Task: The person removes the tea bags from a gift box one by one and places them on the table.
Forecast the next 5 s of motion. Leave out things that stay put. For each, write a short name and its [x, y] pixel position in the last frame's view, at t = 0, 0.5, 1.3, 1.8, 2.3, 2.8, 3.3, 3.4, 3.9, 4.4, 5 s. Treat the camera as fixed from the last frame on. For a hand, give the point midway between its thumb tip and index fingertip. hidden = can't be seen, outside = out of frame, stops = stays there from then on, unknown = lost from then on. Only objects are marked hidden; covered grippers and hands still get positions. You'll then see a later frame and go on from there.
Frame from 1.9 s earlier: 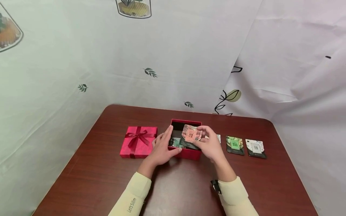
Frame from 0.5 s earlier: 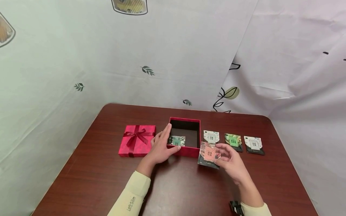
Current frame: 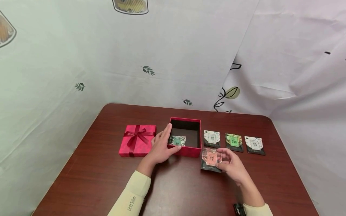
salmon-pink and black tea bag: [211, 160] [211, 165] [210, 165] [208, 165] [206, 168] stops
right hand: [215, 159] [214, 163] [214, 165] [214, 164] [215, 154] [208, 145] [194, 140] [192, 139] [184, 138] [181, 139] [180, 139]

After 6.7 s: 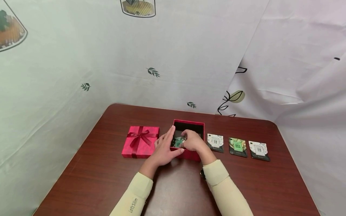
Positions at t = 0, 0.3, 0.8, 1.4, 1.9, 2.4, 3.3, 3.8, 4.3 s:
teal and black tea bag: [179, 142] [178, 142] [178, 141] [181, 138] [186, 137] [192, 135] [199, 139] [205, 143] [211, 148]
right hand: [178, 142] [177, 143] [177, 141] [181, 137] [186, 136] [193, 136] [201, 142] [207, 146] [213, 151]

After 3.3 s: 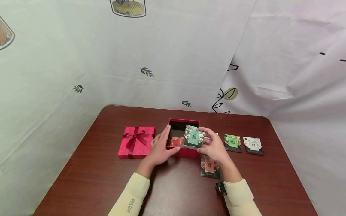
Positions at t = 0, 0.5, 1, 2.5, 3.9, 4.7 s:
teal and black tea bag: [194, 137] [200, 141] [206, 145] [228, 162] [232, 168] [232, 169]
right hand: [196, 140] [202, 144] [209, 148] [232, 164] [238, 172] [240, 171]

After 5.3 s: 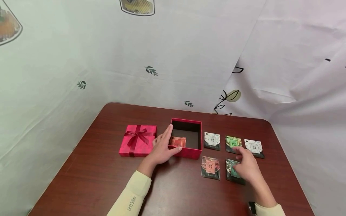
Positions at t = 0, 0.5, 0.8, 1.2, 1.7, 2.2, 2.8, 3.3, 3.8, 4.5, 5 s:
right hand: [234, 160] [222, 147] [214, 141] [201, 137] [189, 137] [184, 138] [183, 139] [181, 140] [179, 144] [178, 143] [176, 139]

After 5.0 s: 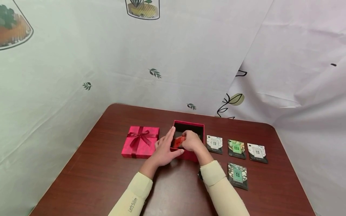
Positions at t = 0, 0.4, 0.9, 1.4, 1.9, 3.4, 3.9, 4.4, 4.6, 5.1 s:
red-orange and black tea bag: [179, 142] [179, 142] [181, 139] [183, 139] [188, 140] [211, 150] [222, 154] [233, 158] [239, 161] [252, 168]
right hand: [179, 142] [178, 141] [182, 138] [184, 137] [191, 139] [214, 149] [227, 154] [239, 159] [244, 162] [258, 169]

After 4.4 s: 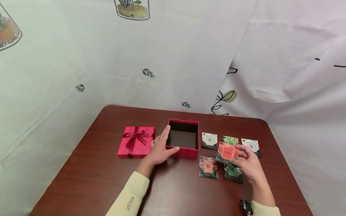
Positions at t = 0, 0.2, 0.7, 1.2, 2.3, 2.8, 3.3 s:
red-orange and black tea bag: [227, 154] [232, 156] [245, 163] [250, 166] [258, 172] [257, 173] [256, 172]
right hand: [233, 155] [238, 157] [251, 163] [258, 167] [265, 171] [263, 174] unknown

